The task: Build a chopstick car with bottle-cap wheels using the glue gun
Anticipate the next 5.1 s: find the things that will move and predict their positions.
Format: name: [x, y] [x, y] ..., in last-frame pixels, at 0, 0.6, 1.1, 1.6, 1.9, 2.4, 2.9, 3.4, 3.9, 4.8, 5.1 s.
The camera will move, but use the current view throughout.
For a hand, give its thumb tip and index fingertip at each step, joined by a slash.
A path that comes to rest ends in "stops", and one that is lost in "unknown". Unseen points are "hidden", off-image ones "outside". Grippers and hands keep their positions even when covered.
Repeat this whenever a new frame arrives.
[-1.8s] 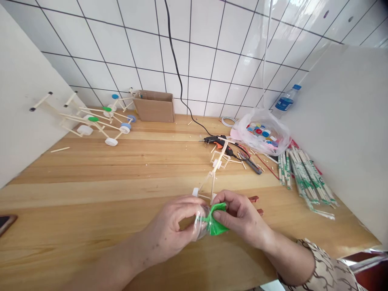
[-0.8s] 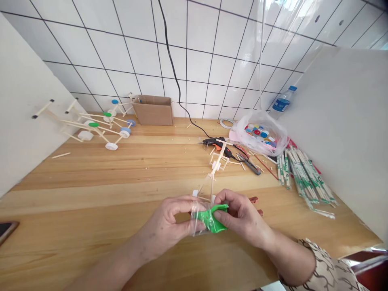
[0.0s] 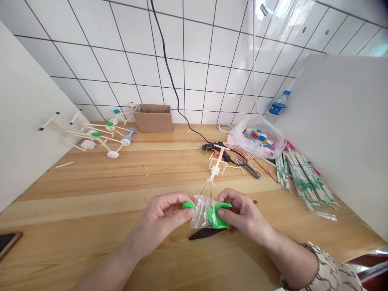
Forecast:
clear packet of green clay: [212, 215] [211, 208] [212, 206] [208, 230] [212, 231] [260, 148] [255, 138] [258, 141] stops
small green clay piece: [189, 206] [181, 216] [181, 217] [181, 223] [182, 223] [186, 214] [199, 221] [217, 240] [206, 224] [206, 222] [206, 219]
left hand: [193, 212]/[196, 210] [190, 198]/[186, 217] [194, 200]/[194, 203] [203, 222]/[200, 235] [205, 226]/[198, 236] [203, 215]/[201, 211] [205, 227]/[208, 214] [221, 236]/[215, 210] [204, 211]/[209, 202] [205, 226]/[207, 222] [206, 225]/[209, 224]
right hand: [216, 210]/[221, 207] [218, 210]/[224, 204] [217, 209]/[223, 202] [207, 229]/[206, 226] [212, 222]/[216, 232] [261, 142]/[256, 151] [255, 137]/[254, 136] [201, 262]/[196, 233] [207, 227]/[204, 228] [211, 219]/[210, 221] [209, 216]/[211, 220]

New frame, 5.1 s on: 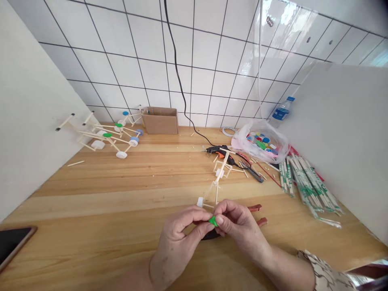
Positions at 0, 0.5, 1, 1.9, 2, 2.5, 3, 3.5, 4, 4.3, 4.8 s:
small green clay piece: [213, 221] [209, 219] [212, 219] [213, 225] [213, 228] [212, 227] [211, 227] [212, 228] [211, 226] [209, 225] [211, 223]
left hand: [213, 226]/[217, 226] [211, 226]/[217, 218] [217, 232]/[221, 212] [213, 235]/[224, 217] [212, 234]/[225, 224] [213, 236]/[225, 218] [216, 238]/[221, 220] [216, 238]/[220, 222] [217, 236]/[219, 218] [214, 229]/[215, 227] [210, 227]/[226, 216]
right hand: [216, 217]/[218, 222] [218, 215]/[216, 225] [216, 216]/[216, 228] [216, 222]/[214, 228] [216, 223]/[215, 232] [216, 227]/[212, 230] [215, 228]/[211, 231] [214, 226]/[212, 232] [214, 226]/[210, 231] [213, 222]/[209, 230] [214, 221]/[212, 230]

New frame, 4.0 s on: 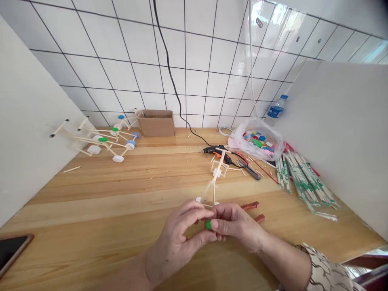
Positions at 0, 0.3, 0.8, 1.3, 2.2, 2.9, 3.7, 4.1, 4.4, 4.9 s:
left hand: [214, 234]/[216, 216] [211, 227]/[212, 225] [208, 225]/[222, 214] [210, 228]/[218, 217] [208, 225]/[215, 217] [208, 223]/[216, 221] [210, 227]/[214, 218] [212, 235]/[214, 225] [213, 236]/[214, 226] [210, 232]/[210, 222]
right hand: [210, 224]/[208, 229] [210, 221]/[207, 229] [211, 220]/[209, 229] [211, 223]/[209, 228] [213, 213]/[210, 224] [211, 221]/[208, 224] [216, 217]/[211, 221] [217, 222]/[213, 228] [216, 223]/[213, 228] [214, 233]/[210, 227]

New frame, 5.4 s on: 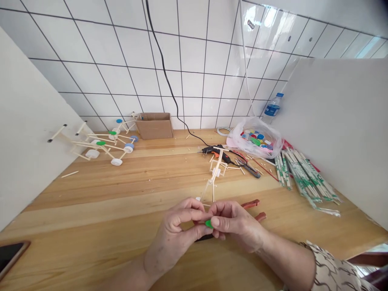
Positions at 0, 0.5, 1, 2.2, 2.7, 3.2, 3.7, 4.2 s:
left hand: [210, 227]/[215, 221] [211, 226]/[216, 215] [208, 221]/[213, 220] [207, 221]/[210, 220] [208, 224]/[210, 221] [210, 224]/[214, 221] [207, 224]/[214, 224] [203, 219]/[211, 218]
right hand: [212, 221]/[209, 223] [209, 221]/[211, 223] [209, 221]/[209, 224] [210, 219]/[210, 223] [211, 219]/[210, 224] [209, 222]/[209, 223] [210, 224]/[211, 224] [212, 211]/[211, 222]

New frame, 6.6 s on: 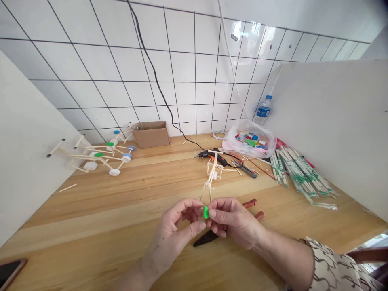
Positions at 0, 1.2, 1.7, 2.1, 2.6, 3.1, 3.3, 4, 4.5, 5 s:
small green clay piece: [206, 213] [205, 213] [209, 208] [215, 205] [223, 194] [226, 187] [226, 186] [226, 182] [223, 182] [221, 182]
left hand: [204, 222]/[204, 209] [200, 220]/[204, 215] [200, 221]/[201, 212] [196, 188]/[195, 184] [208, 166]/[213, 158] [213, 165]/[214, 164] [210, 164]/[210, 164] [187, 173]/[188, 173] [186, 186]/[185, 184] [208, 196]/[212, 191]
right hand: [209, 212]/[209, 219] [203, 226]/[204, 219] [206, 216]/[205, 215] [212, 210]/[210, 206] [221, 200]/[218, 197] [225, 191]/[221, 189] [225, 191]/[221, 187] [223, 187]/[223, 182] stops

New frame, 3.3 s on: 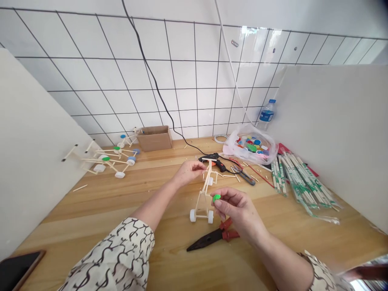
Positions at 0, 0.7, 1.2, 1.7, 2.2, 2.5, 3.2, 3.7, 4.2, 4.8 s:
small green clay piece: [216, 197] [218, 192] [215, 191] [214, 191] [211, 194] [208, 194] [206, 196] stops
left hand: [207, 171]/[207, 171] [184, 180]/[185, 180] [181, 193]/[181, 191] [202, 204]/[206, 199] [204, 197]/[208, 198] [203, 198]/[208, 200] [203, 199]/[207, 202] [202, 199]/[207, 202] stops
right hand: [214, 203]/[213, 197] [214, 198]/[216, 192] [213, 197]/[215, 192] [214, 196]/[214, 192] [212, 197]/[210, 195] [210, 198]/[208, 195] [209, 200]/[204, 196] [210, 200]/[208, 195] [211, 204]/[203, 198] [211, 206]/[203, 199]

